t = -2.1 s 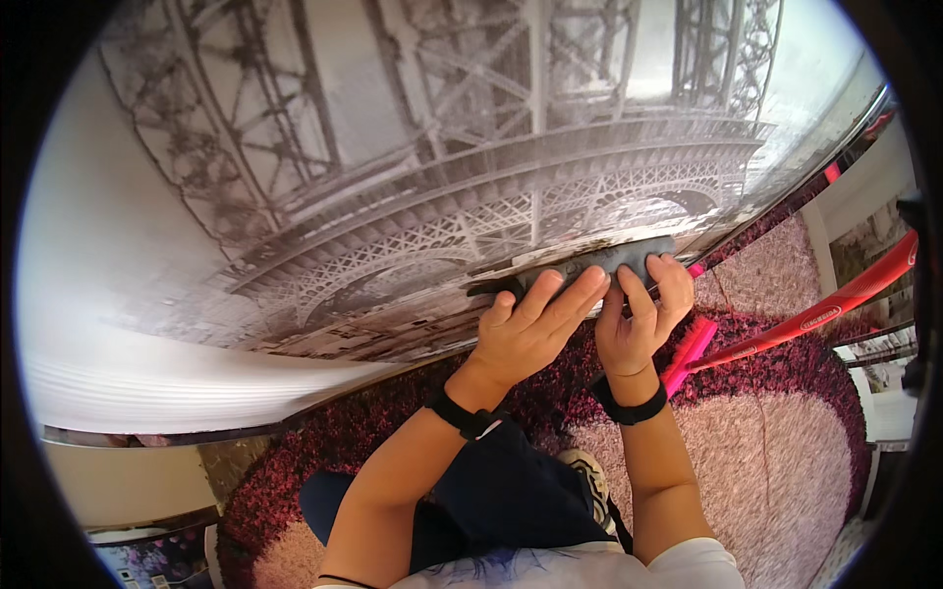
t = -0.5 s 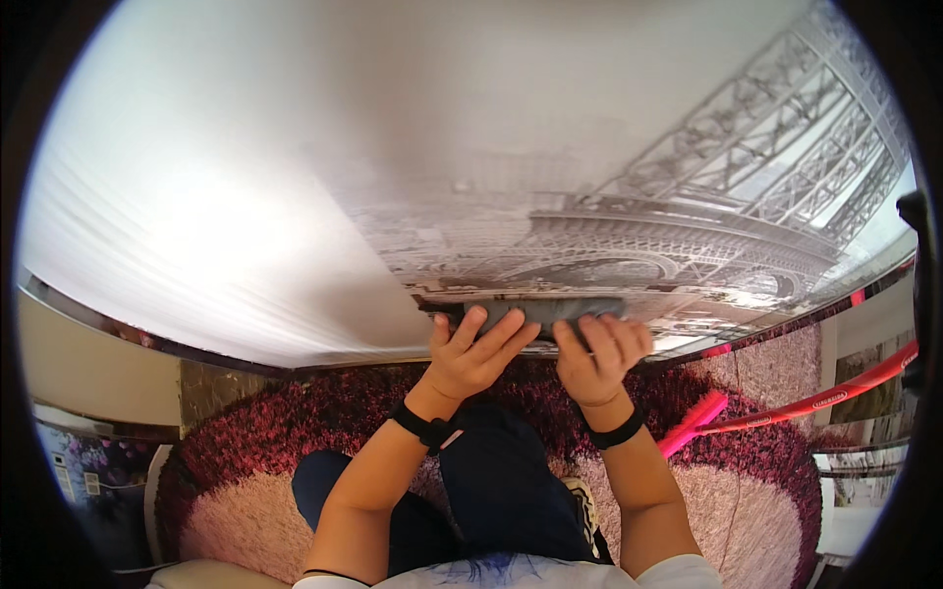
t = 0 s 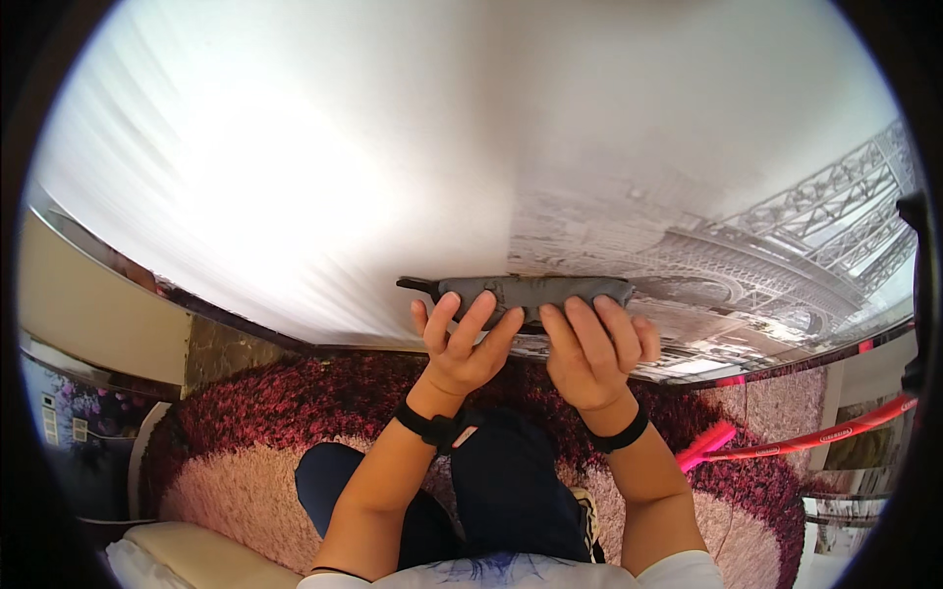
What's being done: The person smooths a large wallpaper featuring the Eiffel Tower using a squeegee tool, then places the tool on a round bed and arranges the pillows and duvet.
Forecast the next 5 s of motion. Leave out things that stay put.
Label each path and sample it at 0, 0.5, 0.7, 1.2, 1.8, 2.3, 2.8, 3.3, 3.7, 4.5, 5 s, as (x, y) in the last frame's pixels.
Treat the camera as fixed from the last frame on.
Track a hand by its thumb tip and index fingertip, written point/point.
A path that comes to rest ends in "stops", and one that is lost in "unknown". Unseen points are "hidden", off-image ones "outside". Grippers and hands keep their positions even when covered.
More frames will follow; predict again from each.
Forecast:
gray cleaning cloth with black trim and yellow lining: (530, 293) (481, 321) (444, 277) (417, 319) (379, 321) (343, 322) (294, 312) (445, 337) (461, 315) (567, 193) (762, 156)
left hand: (504, 319)/(519, 309) (463, 336)/(469, 329) (424, 308)/(430, 297) (418, 334)/(402, 328) (389, 333)/(372, 329) (360, 331)/(340, 331) (320, 326)/(299, 329) (446, 352)/(431, 342) (444, 335)/(439, 328) (510, 243)/(541, 219) (723, 216)/(755, 187)
right hand: (553, 330)/(543, 310) (497, 341)/(480, 331) (464, 306)/(442, 291) (431, 339)/(412, 327) (393, 342)/(378, 332) (351, 340)/(335, 329) (304, 339)/(285, 331) (459, 355)/(444, 343) (477, 336)/(461, 326) (578, 249)/(571, 225) (777, 224)/(766, 189)

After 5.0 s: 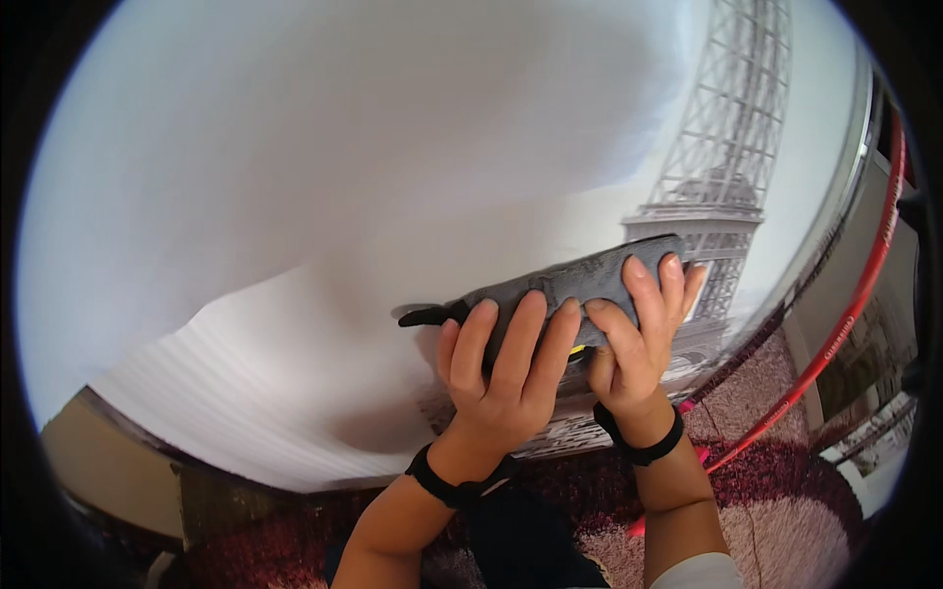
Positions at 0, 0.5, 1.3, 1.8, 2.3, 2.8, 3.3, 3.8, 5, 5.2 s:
gray cleaning cloth with black trim and yellow lining: (567, 289) (557, 388) hidden hidden hidden hidden hidden hidden hidden hidden
left hand: (547, 342)/(559, 318) (530, 421)/(544, 409) unknown
right hand: (595, 326)/(576, 309) (573, 412)/(569, 396) unknown

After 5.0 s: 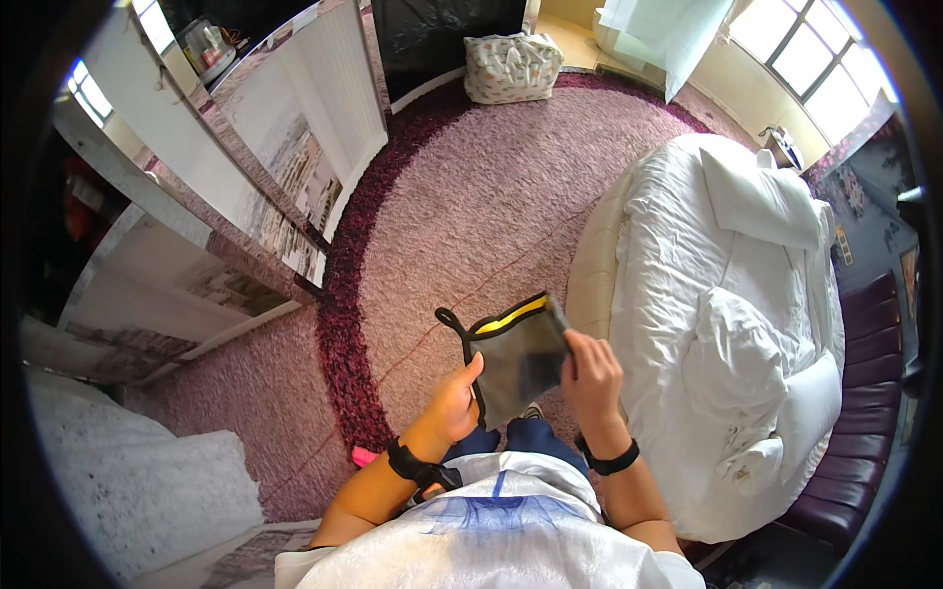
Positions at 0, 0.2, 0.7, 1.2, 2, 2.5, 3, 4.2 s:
gray cleaning cloth with black trim and yellow lining: (517, 358) (495, 361) (505, 350) (608, 337) (711, 305) (693, 226) (640, 140) (655, 77)
left hand: (475, 353)/(505, 351) (471, 350)/(503, 350) (506, 372)/(503, 353) (558, 351)/(573, 335) (679, 296)/(683, 290) (667, 219)/(672, 217) (618, 145)/(619, 152) (637, 79)/(640, 92)
right hand: (572, 358)/(567, 335) (525, 377)/(523, 356) (514, 383)/(516, 369) (595, 340)/(617, 301) (706, 325)/(705, 316) (696, 247)/(693, 242) (647, 151)/(641, 150) (654, 83)/(657, 85)

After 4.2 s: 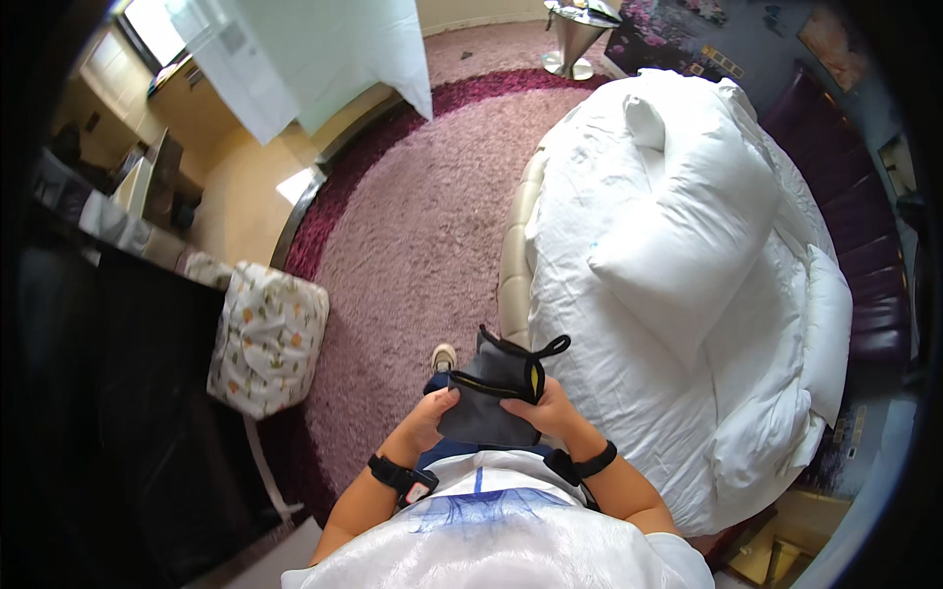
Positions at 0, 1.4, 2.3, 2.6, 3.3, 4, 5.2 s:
gray cleaning cloth with black trim and yellow lining: (494, 390) (561, 166) (588, 163) (588, 162) (587, 151) stops
white pillow in a pillowcase with a blue tag: (687, 239) (687, 239) (687, 239) (712, 224) (673, 202) (754, 317) (653, 221)
left hand: (458, 392)/(477, 386) (545, 188)/(551, 166) (571, 198)/(587, 188) (575, 197)/(587, 183) (652, 185)/(656, 179) (668, 365)/(710, 366) (565, 176)/(573, 157)
right hand: (503, 402)/(498, 373) (565, 194)/(570, 182) (656, 213)/(671, 200) (666, 221)/(669, 215) (611, 270)/(611, 269) (705, 431)/(713, 440) (575, 261)/(592, 245)

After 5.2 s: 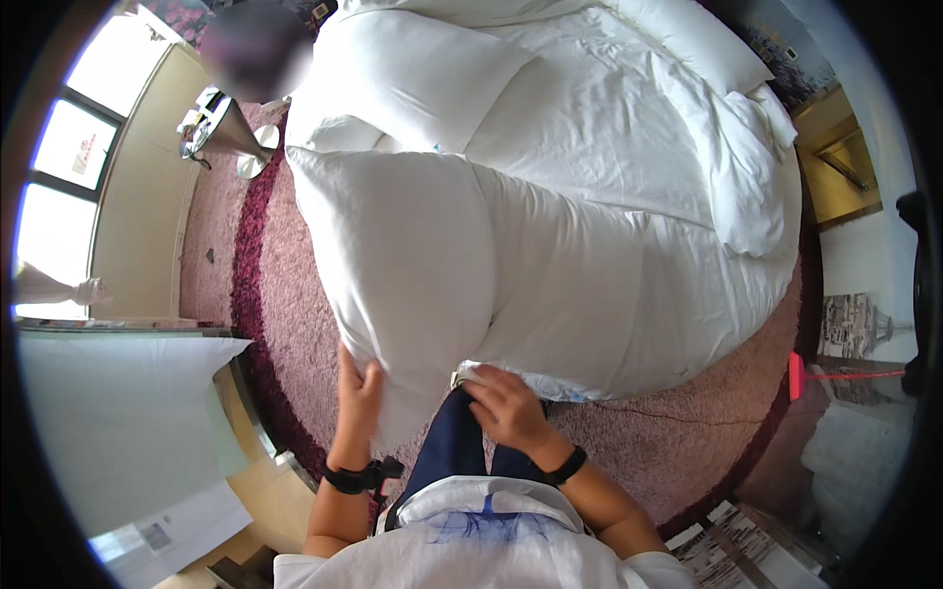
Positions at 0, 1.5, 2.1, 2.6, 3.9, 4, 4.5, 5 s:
white pillow in a pillowcase with a blue tag: (474, 277) (518, 366) (594, 280) (594, 280) (652, 302) (661, 305) (660, 313) (657, 313)
left hand: (376, 362)/(354, 327) (321, 262)/(325, 244) (527, 366)/(507, 324) (560, 360)/(563, 324) (636, 378)/(647, 362) (638, 374)/(652, 356) (624, 396)/(643, 377) (625, 388)/(632, 380)
right hand: (480, 402)/(472, 381) (713, 366)/(715, 367) (626, 353)/(638, 326) (629, 344)/(656, 319) (655, 378)/(658, 372) (657, 384)/(658, 376) (649, 398)/(651, 388) (632, 403)/(651, 384)

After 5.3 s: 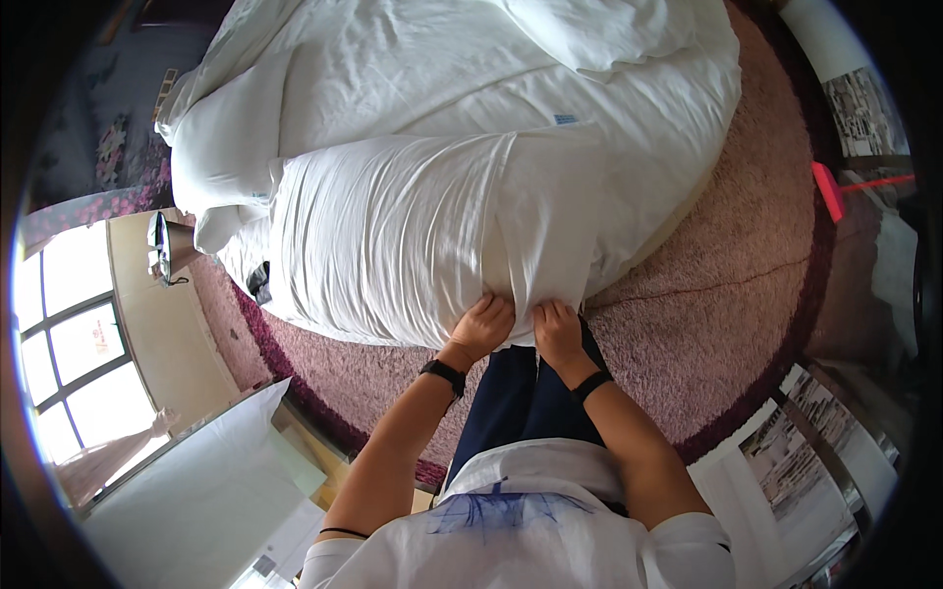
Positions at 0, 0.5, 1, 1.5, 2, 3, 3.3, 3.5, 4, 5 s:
white pillow in a pillowcase with a blue tag: (438, 239) (433, 238) (416, 245) (415, 248) (394, 263) (446, 262) (455, 251) (462, 249) (449, 269) (456, 270)
left hand: (503, 323)/(508, 311) (485, 318)/(495, 310) (450, 315)/(459, 307) (445, 298)/(454, 293) (307, 288)/(310, 282) (504, 326)/(505, 298) (555, 286)/(550, 269) (549, 293)/(552, 285) (469, 378)/(480, 367) (552, 320)/(537, 317)
right hand: (536, 321)/(537, 313) (546, 330)/(547, 314) (548, 338)/(545, 324) (563, 336)/(565, 335) (540, 410)/(555, 417) (584, 275)/(587, 276) (589, 273)/(590, 273) (593, 269)/(596, 272) (589, 263)/(593, 265) (617, 227)/(616, 225)

